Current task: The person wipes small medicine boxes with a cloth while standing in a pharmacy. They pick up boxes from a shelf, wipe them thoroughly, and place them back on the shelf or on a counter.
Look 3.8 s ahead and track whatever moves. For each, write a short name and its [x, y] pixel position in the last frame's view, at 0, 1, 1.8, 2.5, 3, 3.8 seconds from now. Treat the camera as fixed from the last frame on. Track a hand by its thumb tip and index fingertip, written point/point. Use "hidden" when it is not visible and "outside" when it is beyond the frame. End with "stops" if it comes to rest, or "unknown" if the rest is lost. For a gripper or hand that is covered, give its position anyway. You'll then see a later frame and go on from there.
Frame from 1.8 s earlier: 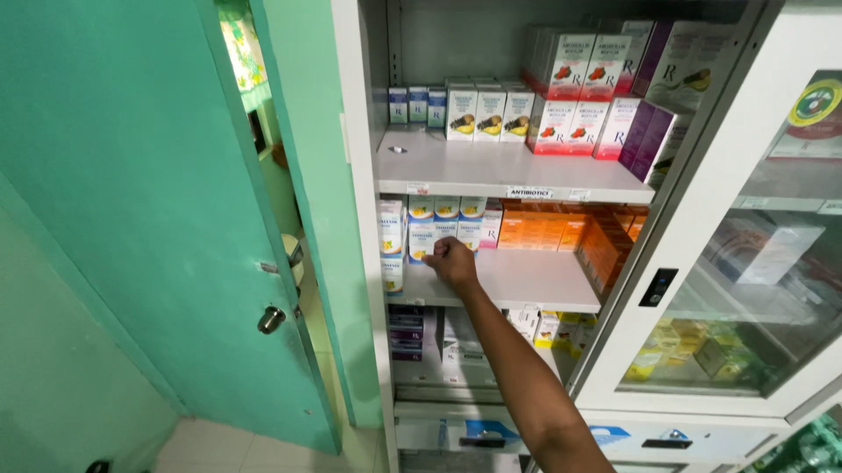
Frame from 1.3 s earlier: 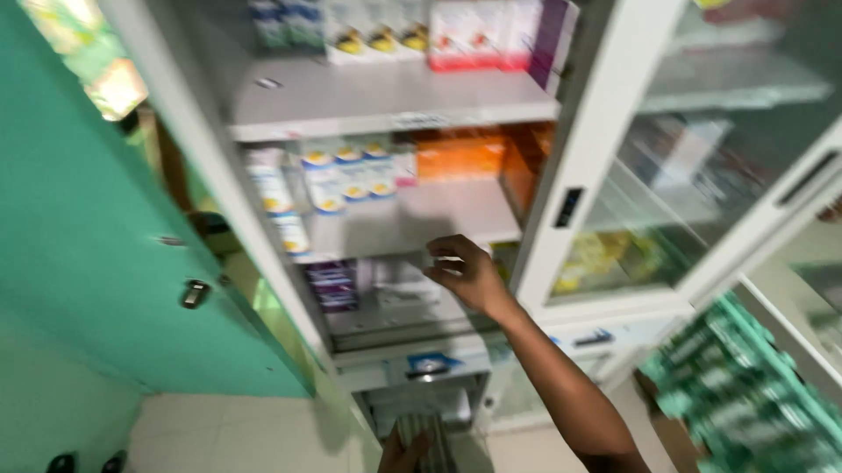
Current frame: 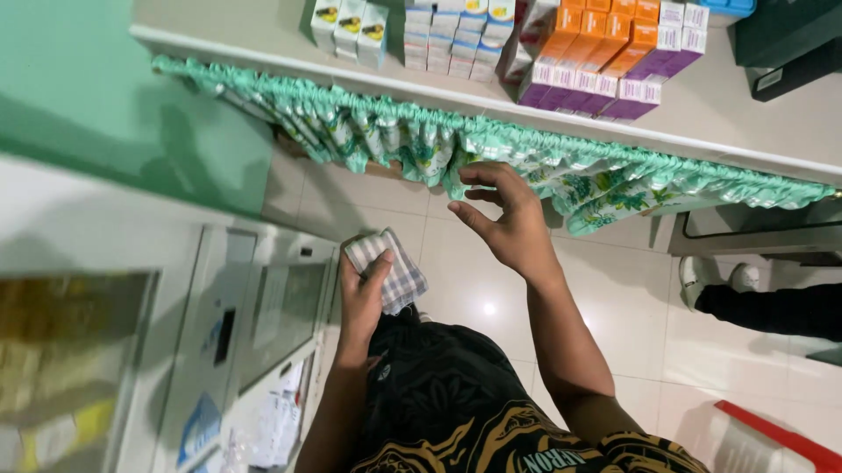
folded grey checked cloth: [391, 269] [379, 12] outside outside outside [555, 101]
white and blue Cefalexin box: hidden outside outside [460, 35] [480, 31] [568, 145]
left hand: [391, 253]/[374, 245] outside outside outside/[512, 3] outside [553, 101]/[593, 113]
right hand: [450, 205]/[463, 173] outside outside [429, 21]/[488, 48] [448, 28]/[518, 41] [534, 134]/[603, 173]

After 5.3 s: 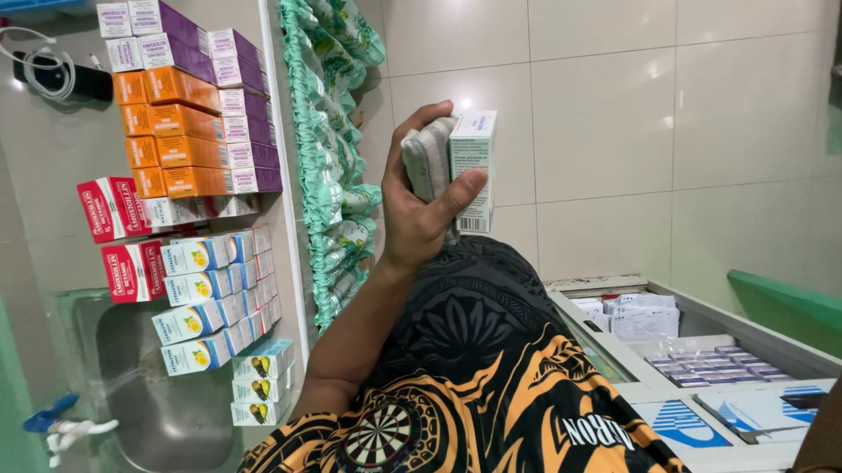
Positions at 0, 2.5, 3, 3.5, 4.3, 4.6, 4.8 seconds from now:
folded grey checked cloth: [429, 164] [393, 188] [344, 248] [318, 301] [291, 354] [307, 346] [301, 350]
white and blue Cefalexin box: [474, 171] [435, 199] [388, 245] [368, 305] [354, 319] [363, 328] [357, 341]
left hand: [477, 174]/[437, 105] [441, 200]/[404, 135] [379, 253]/[362, 197] [319, 326]/[324, 252] [286, 382]/[292, 306] [304, 367]/[307, 297] [293, 368]/[298, 299]

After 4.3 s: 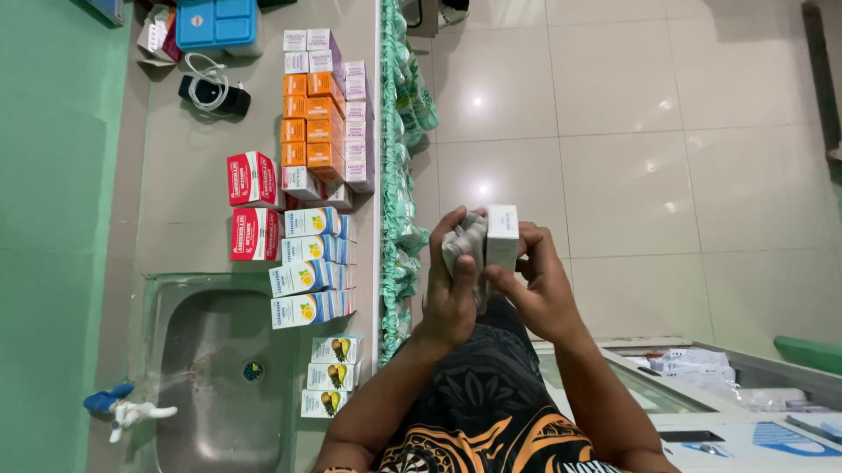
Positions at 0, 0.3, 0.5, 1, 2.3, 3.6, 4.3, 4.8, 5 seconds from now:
folded grey checked cloth: [464, 244] [474, 243] [466, 248] [460, 253] [452, 266] [453, 267] [456, 260] [436, 267] [441, 277]
white and blue Cefalexin box: [501, 238] [507, 248] [498, 264] [494, 267] [485, 269] [485, 263] [486, 274] [470, 280] [475, 267]
left hand: [468, 258]/[462, 210] [478, 253]/[472, 205] [467, 255]/[462, 209] [466, 261]/[462, 213] [443, 276]/[448, 224] [444, 274]/[456, 228] [457, 270]/[467, 225] [436, 276]/[436, 232] [439, 286]/[434, 239]
right hand: [492, 270]/[519, 260] [498, 269]/[521, 265] [489, 291]/[517, 273] [486, 299]/[515, 281] [478, 285]/[503, 281] [471, 290]/[501, 279] [471, 292]/[503, 278] [458, 300]/[489, 280] [464, 279]/[493, 265]

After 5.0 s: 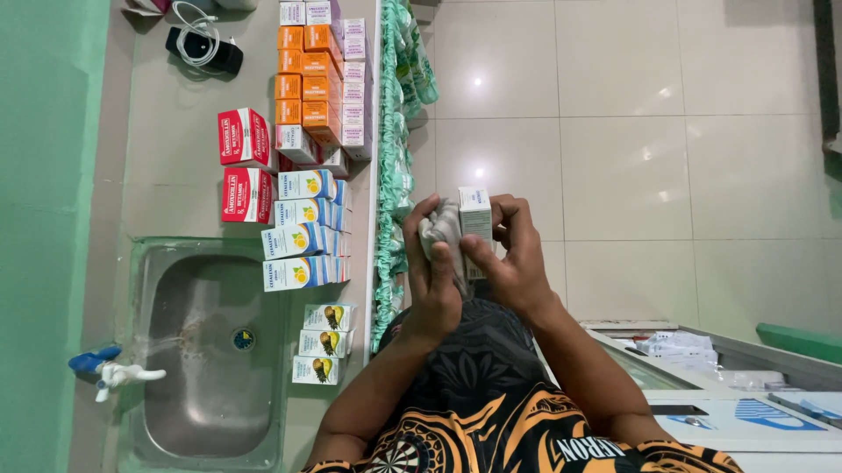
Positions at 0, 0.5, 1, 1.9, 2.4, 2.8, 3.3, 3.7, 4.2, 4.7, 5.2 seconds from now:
folded grey checked cloth: [442, 233] [468, 248] [465, 224] [601, 129] [631, 128] [625, 161] [652, 163] [614, 158] [611, 162] [629, 162] [644, 161]
white and blue Cefalexin box: [476, 226] [502, 214] [489, 184] [624, 116] [644, 127] [636, 162] [668, 165] [643, 184] [639, 195] [653, 191] [668, 196]
left hand: [440, 240]/[435, 194] [460, 244]/[468, 203] [456, 219]/[461, 181] [601, 126]/[599, 93] [631, 122]/[627, 94] [630, 158]/[621, 127] [663, 163]/[651, 128] [625, 163]/[622, 138] [620, 165]/[615, 138] [639, 167]/[634, 139] [655, 159]/[648, 130]
right hand: [464, 237]/[494, 225] [501, 223]/[520, 214] [481, 212]/[509, 191] [618, 134]/[637, 130] [641, 142]/[658, 142] [635, 179]/[653, 176] [660, 182]/[680, 180] [637, 202]/[664, 189] [632, 209]/[657, 193] [658, 197]/[669, 189] [665, 209]/[689, 163]

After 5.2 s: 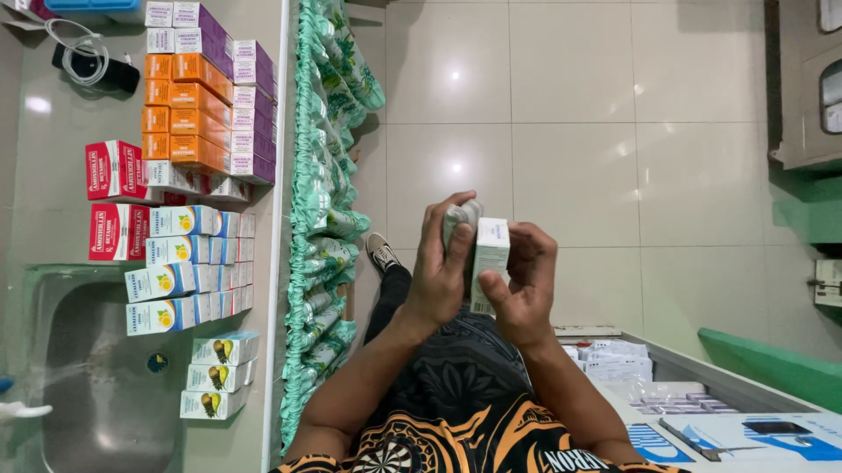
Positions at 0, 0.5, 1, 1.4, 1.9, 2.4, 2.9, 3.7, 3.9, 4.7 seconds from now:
folded grey checked cloth: [460, 227] [454, 224] [448, 228] [450, 229] [448, 238] [447, 235] [458, 233] [435, 221] [434, 226] [428, 165]
white and blue Cefalexin box: [491, 260] [484, 260] [484, 256] [482, 251] [479, 248] [478, 247] [489, 244] [470, 233] [466, 225] [472, 192]
left hand: [463, 229]/[471, 194] [456, 230]/[464, 195] [449, 231]/[458, 193] [452, 234]/[458, 197] [446, 242]/[455, 202] [449, 238]/[457, 200] [460, 236]/[466, 202] [445, 226]/[448, 194] [441, 226]/[444, 193] [428, 156]/[441, 137]
right hand: [484, 275]/[515, 227] [479, 273]/[506, 224] [486, 267]/[501, 218] [482, 266]/[498, 220] [482, 264]/[493, 216] [478, 255]/[489, 208] [488, 249]/[504, 203] [450, 252]/[485, 196] [448, 238]/[476, 191] [469, 190]/[474, 174]

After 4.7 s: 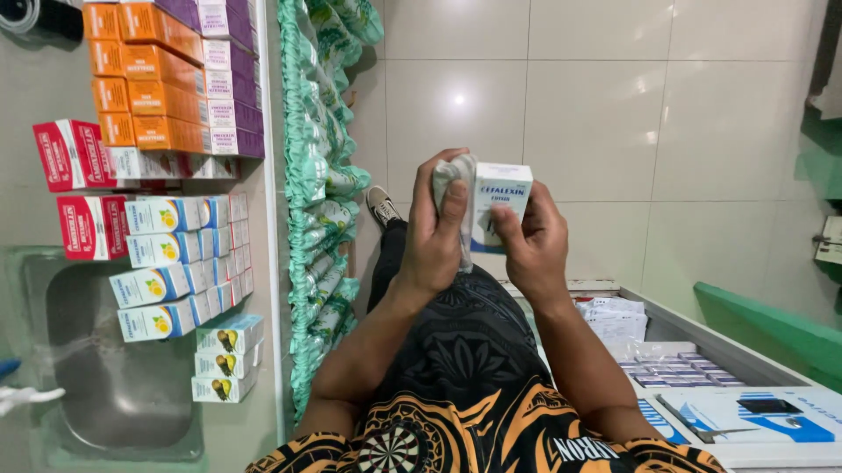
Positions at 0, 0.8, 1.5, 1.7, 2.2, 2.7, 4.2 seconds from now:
folded grey checked cloth: [455, 194] [402, 93] [366, 104] [361, 115] [356, 161] [353, 160] [515, 270]
white and blue Cefalexin box: [500, 206] [462, 130] [412, 130] [404, 140] [415, 165] [404, 172] [556, 282]
left hand: [457, 191]/[470, 154] [402, 99]/[421, 55] [371, 111]/[384, 60] [360, 118]/[383, 70] [354, 166]/[386, 120] [351, 167]/[387, 123] [528, 289]/[563, 239]
right hand: [497, 206]/[503, 181] [410, 153]/[474, 91] [404, 135]/[406, 109] [388, 144]/[406, 107] [391, 175]/[434, 127] [369, 188]/[433, 130] [541, 306]/[570, 273]

